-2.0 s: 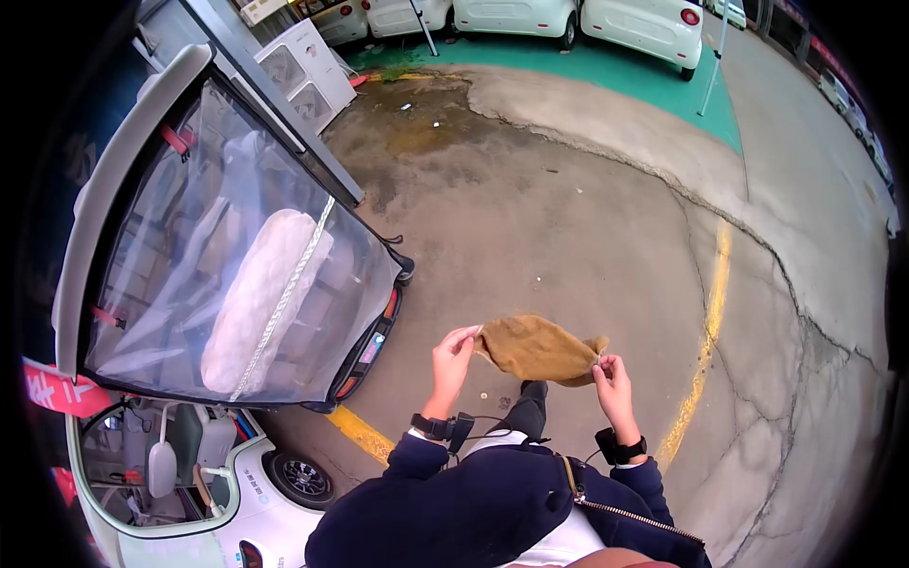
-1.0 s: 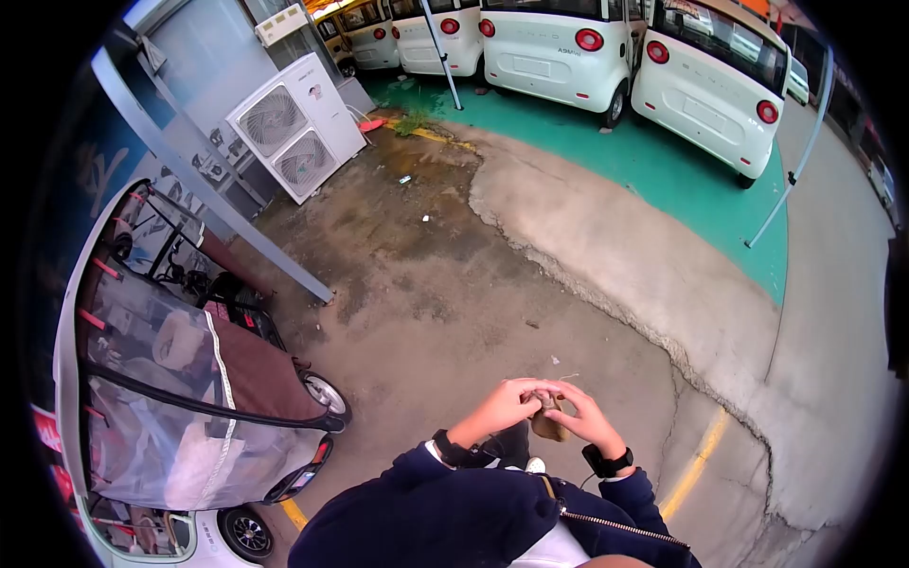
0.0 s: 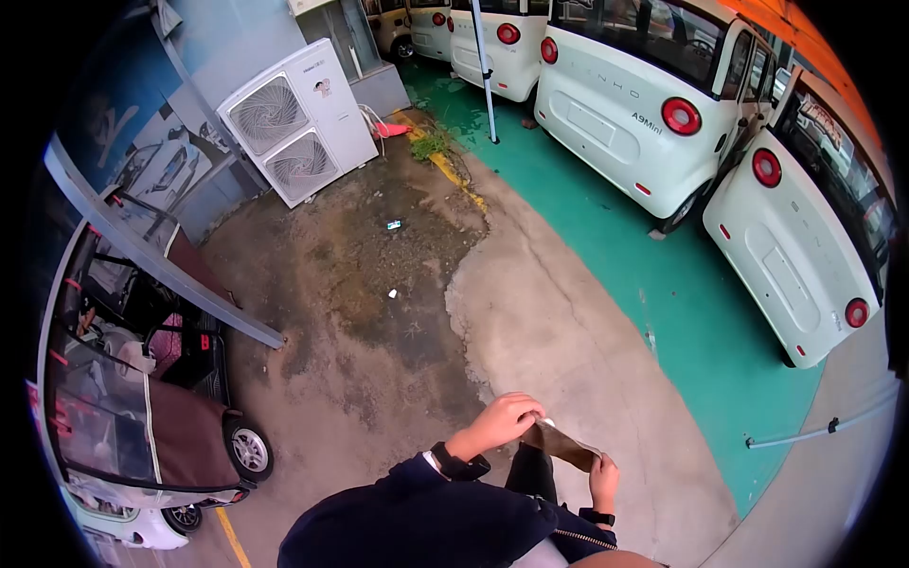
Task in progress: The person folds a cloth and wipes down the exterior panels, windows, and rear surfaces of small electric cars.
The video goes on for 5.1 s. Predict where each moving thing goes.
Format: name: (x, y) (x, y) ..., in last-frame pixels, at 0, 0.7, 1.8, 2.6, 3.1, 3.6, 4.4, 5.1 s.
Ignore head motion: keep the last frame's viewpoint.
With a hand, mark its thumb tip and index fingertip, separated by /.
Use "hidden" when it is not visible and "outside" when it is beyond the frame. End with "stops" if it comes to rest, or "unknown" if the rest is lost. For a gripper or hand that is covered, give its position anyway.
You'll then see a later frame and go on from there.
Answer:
brown cleaning cloth: (564, 446) (634, 214) (686, 90) (669, 78) (686, 90) (756, 133) (789, 158) (785, 162)
left hand: (532, 413)/(542, 411) (574, 221)/(578, 219) (667, 86)/(665, 85) (657, 77)/(654, 69) (694, 96)/(695, 88) (744, 128)/(748, 118) (783, 152)/(785, 146) (789, 165)/(790, 159)
right hand: (599, 455)/(597, 455) (658, 204)/(649, 203) (696, 95)/(700, 91) (661, 77)/(664, 71) (693, 100)/(705, 99) (754, 143)/(765, 142) (791, 166)/(799, 166) (794, 175)/(797, 169)

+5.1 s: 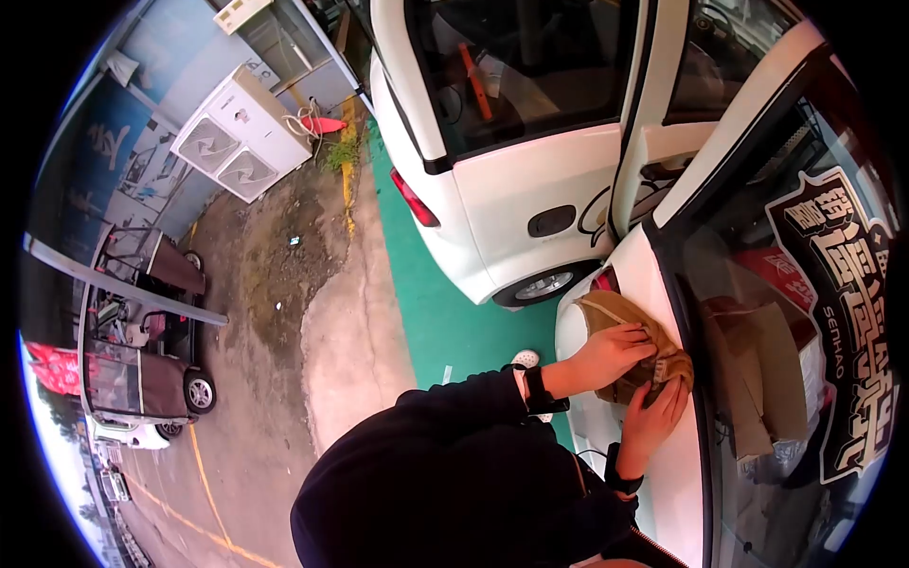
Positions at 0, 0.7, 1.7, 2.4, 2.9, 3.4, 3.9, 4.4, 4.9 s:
brown cleaning cloth: (635, 345) (474, 316) (388, 173) (377, 121) (366, 84) (373, 95) (377, 93) (370, 94) (362, 94)
left hand: (637, 362)/(653, 347) (423, 317)/(422, 311) (374, 197)/(371, 192) (366, 129)/(370, 123) (360, 94)/(364, 88) (361, 108)/(361, 103) (363, 109)/(363, 104) (358, 100)/(360, 96) (364, 80)/(367, 78)
right hand: (651, 384)/(676, 374) (533, 257)/(539, 251) (399, 182)/(398, 154) (376, 135)/(384, 111) (366, 86)/(373, 67) (378, 104)/(383, 88) (377, 101)/(386, 87) (376, 105)/(382, 83) (378, 83)/(385, 74)

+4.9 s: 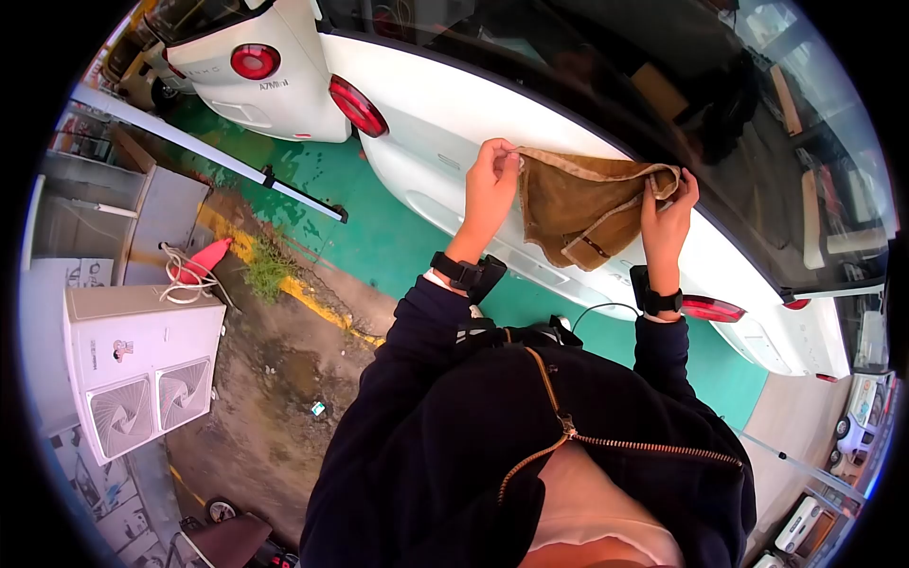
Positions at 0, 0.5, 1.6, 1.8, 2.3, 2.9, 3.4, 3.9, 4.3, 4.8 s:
brown cleaning cloth: (585, 202) (672, 159) (612, 195) (609, 199) (651, 234) (675, 289) (713, 310) (733, 319) (723, 320) (673, 295)
left hand: (516, 155)/(512, 148) (613, 122)/(621, 113) (574, 149)/(568, 138) (574, 147)/(565, 135) (647, 204)/(645, 186) (647, 247)/(645, 232) (680, 251)/(682, 239) (704, 238)/(704, 221) (721, 296)/(723, 274) (697, 265)/(699, 248)
right hand: (651, 182)/(680, 169) (758, 196)/(775, 192) (649, 239)/(666, 234) (639, 243)/(651, 238) (657, 268)/(670, 253) (711, 309)/(700, 286) (751, 346)/(755, 335) (777, 360)/(774, 353) (697, 353)/(711, 326) (694, 309)/(690, 296)

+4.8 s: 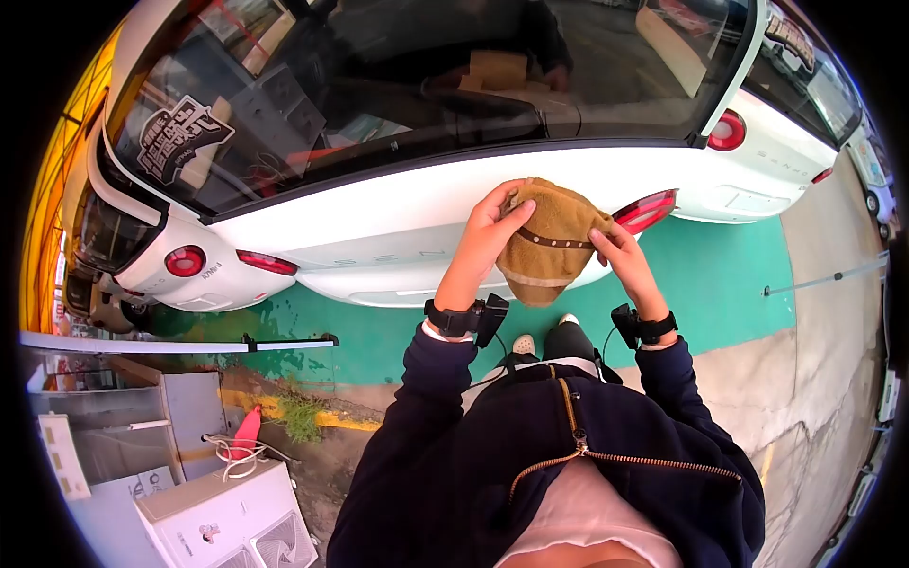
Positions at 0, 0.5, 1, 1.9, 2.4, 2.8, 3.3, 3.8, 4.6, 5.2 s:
brown cleaning cloth: (550, 239) (541, 123) (547, 207) (552, 154) (630, 152) (625, 163) (649, 189) (626, 150) (621, 160) (595, 158)
left hand: (530, 201)/(531, 183) (471, 136)/(445, 90) (509, 211)/(503, 198) (563, 191)/(556, 162) (629, 191)/(632, 161) (607, 195)/(623, 176) (618, 193)/(629, 176) (608, 154)/(612, 133) (608, 168)/(610, 160) (584, 160)/(587, 143)
right hand: (589, 233)/(586, 222) (615, 131)/(614, 110) (594, 213)/(596, 199) (578, 168)/(568, 140) (650, 181)/(653, 145) (642, 203)/(649, 160) (665, 211)/(664, 179) (635, 151)/(635, 128) (631, 162)/(633, 144) (616, 155)/(613, 133)

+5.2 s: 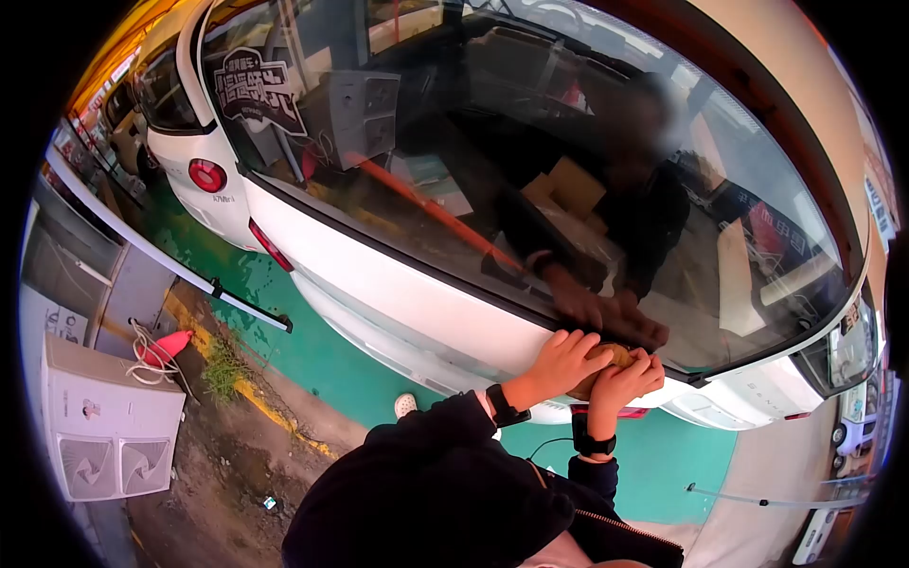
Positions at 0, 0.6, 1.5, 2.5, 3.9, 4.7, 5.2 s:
brown cleaning cloth: (604, 364) (443, 294) (332, 247) (292, 285) (376, 252) (356, 252) (362, 257)
left hand: (594, 362)/(607, 352) (427, 289)/(426, 277) (318, 231)/(318, 227) (281, 288)/(289, 277) (400, 299)/(390, 264) (333, 277)/(323, 252) (335, 280)/(328, 259)
right hand: (623, 367)/(634, 350) (468, 298)/(463, 267) (347, 245)/(330, 223) (340, 302)/(320, 283) (413, 305)/(404, 289) (393, 266)/(374, 248) (362, 298)/(355, 291)

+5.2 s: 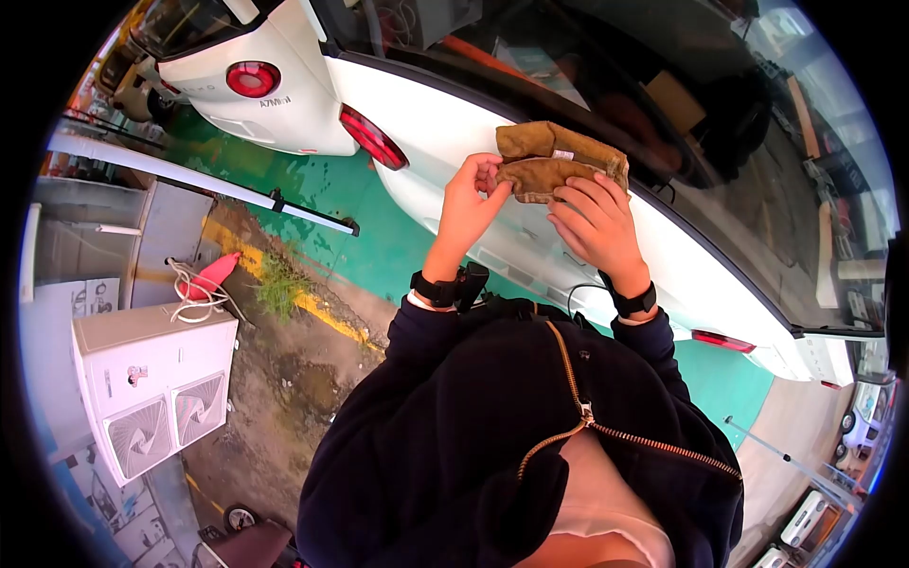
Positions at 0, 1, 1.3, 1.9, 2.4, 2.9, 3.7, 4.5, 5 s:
brown cleaning cloth: (558, 162) (533, 155) (532, 159) (553, 165) (545, 161) (552, 170) (557, 174) (544, 166) (564, 169)
left hand: (509, 185)/(497, 158) (516, 193)/(495, 160) (514, 197)/(496, 158) (525, 208)/(529, 177) (550, 204)/(552, 190) (544, 214)/(557, 207) (529, 209)/(529, 200) (521, 191)/(525, 181) (514, 191)/(515, 158)
right hand: (562, 213)/(561, 205) (538, 170)/(540, 155) (541, 171)/(530, 157) (572, 201)/(574, 173) (567, 167)/(564, 151) (574, 193)/(571, 169) (595, 225)/(578, 206) (548, 189)/(536, 166) (535, 184)/(535, 157)

